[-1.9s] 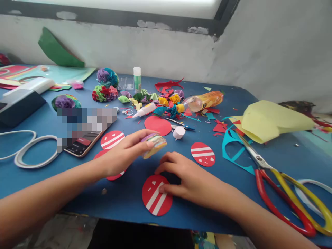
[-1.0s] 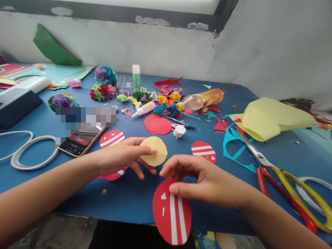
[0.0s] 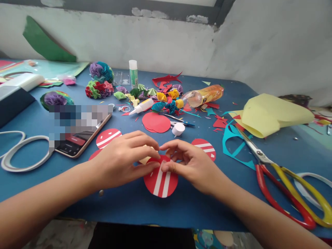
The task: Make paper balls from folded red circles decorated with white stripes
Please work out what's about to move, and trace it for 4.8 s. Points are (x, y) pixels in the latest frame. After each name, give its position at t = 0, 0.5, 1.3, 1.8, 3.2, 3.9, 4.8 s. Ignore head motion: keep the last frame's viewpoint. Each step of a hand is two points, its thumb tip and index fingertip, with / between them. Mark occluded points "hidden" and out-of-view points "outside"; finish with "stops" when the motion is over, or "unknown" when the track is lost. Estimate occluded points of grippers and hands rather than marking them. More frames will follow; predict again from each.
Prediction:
red paper circle with white stripes: (161, 177) (156, 179) (167, 147) (161, 152) (152, 161) (150, 159) (161, 161)
white tape backing strip: (158, 183) (153, 182) (147, 140) (137, 133) stops
white tape backing strip: (167, 184) (159, 183) (171, 153) (163, 160) (157, 169) (156, 171) (165, 170)
left hand: (156, 162)/(159, 161) (155, 162)/(162, 166) (133, 137)/(137, 140) (134, 118)/(137, 111) (153, 154)/(157, 155) (154, 158)/(160, 158) (160, 167)/(165, 135)
right hand: (159, 165)/(159, 151) (163, 159)/(159, 152) (173, 141)/(173, 136) (173, 144)/(172, 139) (165, 161)/(161, 161) (163, 166)/(158, 164) (172, 144)/(171, 148)

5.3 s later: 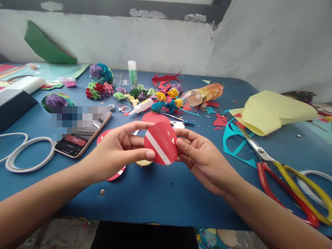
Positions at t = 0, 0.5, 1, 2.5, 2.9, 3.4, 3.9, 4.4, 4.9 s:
red paper circle with white stripes: (161, 143) (163, 145) (163, 149) (156, 142) (154, 143) (146, 164) (155, 154) (157, 143) (164, 147)
white tape backing strip: (158, 147) (154, 133) hidden (148, 141) (146, 143) (149, 139) (153, 136) (157, 132) (165, 141)
left hand: (155, 152)/(157, 128) (151, 149)/(156, 149) (154, 158)/(160, 156) (130, 121)/(130, 131) (137, 122)/(142, 113) (150, 147)/(158, 144) (146, 145)/(154, 141) (145, 144)/(150, 139) (152, 160)/(155, 159)
right hand: (174, 139)/(171, 132) (166, 153)/(166, 152) (161, 163)/(157, 163) (167, 150)/(168, 152) (165, 152)/(164, 152) (163, 158)/(160, 162) (164, 154)/(164, 157) (166, 150)/(164, 152) (163, 165)/(165, 161)

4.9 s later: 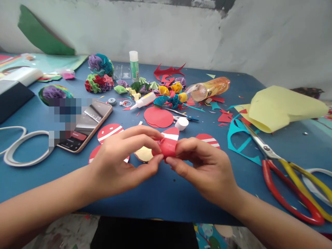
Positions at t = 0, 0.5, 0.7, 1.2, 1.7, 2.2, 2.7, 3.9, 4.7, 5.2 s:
red paper circle with white stripes: (169, 142) (169, 142) (168, 139) (163, 139) (162, 138) (164, 143) (172, 142) (156, 143) (164, 133) (169, 125)
white tape backing strip: (170, 136) (171, 137) (169, 135) (163, 130) (160, 131) (160, 140) (164, 141) hidden (201, 111) (199, 120)
left hand: (156, 155)/(159, 155) (155, 152)/(160, 152) (154, 151)/(162, 153) (151, 146)/(156, 149) (135, 117)/(139, 114) (154, 145)/(148, 155) (159, 153)/(158, 161) (161, 161)/(153, 167) (152, 136)/(147, 142) (147, 131)/(145, 136)
right hand: (167, 161)/(171, 157) (165, 160)/(169, 160) (165, 159)/(169, 159) (168, 151)/(171, 149) (178, 139)/(180, 135) (181, 136)/(185, 135) (180, 152)/(178, 152) (168, 162)/(163, 161) (217, 111)/(213, 115) (186, 126)/(179, 116)

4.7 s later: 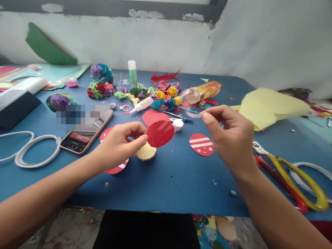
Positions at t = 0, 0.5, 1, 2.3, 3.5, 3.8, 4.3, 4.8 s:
red paper circle with white stripes: (160, 133) (164, 126) (147, 120) (143, 146) stops
white tape backing strip: (193, 113) (192, 121) (190, 129) stops
left hand: (150, 136)/(146, 142) (145, 131)/(143, 136) (134, 123)/(130, 130) (126, 143)/(135, 148) (130, 155)/(150, 142) (130, 156)/(150, 144) (127, 165)/(147, 163) (133, 161)/(149, 155)
right hand: (205, 113)/(202, 116) (178, 126)/(172, 118) (176, 110)/(173, 112) (163, 144)/(156, 148) (152, 162)/(142, 160) (153, 161)/(143, 156) (151, 164)/(149, 159) (189, 119)/(189, 120)

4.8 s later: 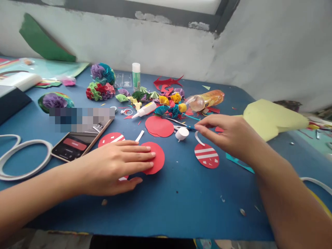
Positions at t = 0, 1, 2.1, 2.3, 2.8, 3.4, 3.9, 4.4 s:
red paper circle with white stripes: (207, 156) (173, 174) (146, 173) (147, 178) (145, 185) (144, 176) (146, 181) (148, 157)
left hand: (138, 175)/(155, 168) (146, 181)/(155, 165) (142, 182)/(144, 185) (141, 184)/(144, 190) (142, 183)/(145, 186) (140, 185)/(145, 190) (140, 187)/(144, 192) (137, 160)/(137, 163)
right hand: (198, 129)/(197, 130) (163, 174)/(167, 140) (149, 184)/(147, 178) (152, 186)/(147, 183) (152, 183)/(147, 182) (150, 190)/(149, 187) (154, 186)/(150, 189) (173, 152)/(174, 162)

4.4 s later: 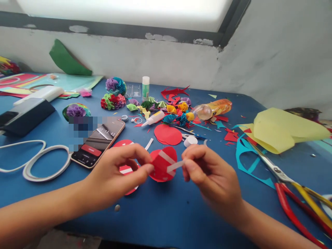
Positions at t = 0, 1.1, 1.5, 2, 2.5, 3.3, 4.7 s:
red paper circle with white stripes: (162, 164) (164, 174) (160, 173) (161, 185) (162, 190) (165, 150) (161, 164)
white tape backing strip: (175, 166) (172, 147) (172, 147) (172, 147) (172, 147) hidden hidden
white tape backing strip: (167, 157) (163, 171) (162, 171) hidden hidden (186, 142) (179, 145)
left hand: (151, 166)/(152, 169) (155, 169)/(154, 176) (156, 174)/(157, 180) (157, 185)/(157, 192) (156, 188)/(157, 193) (149, 147)/(148, 150) (142, 161)/(149, 165)
right hand: (185, 160)/(186, 169) (171, 175)/(167, 163) (171, 175)/(164, 171) (165, 188)/(163, 183) (168, 182)/(166, 187) (198, 140)/(195, 137) (181, 172)/(171, 173)

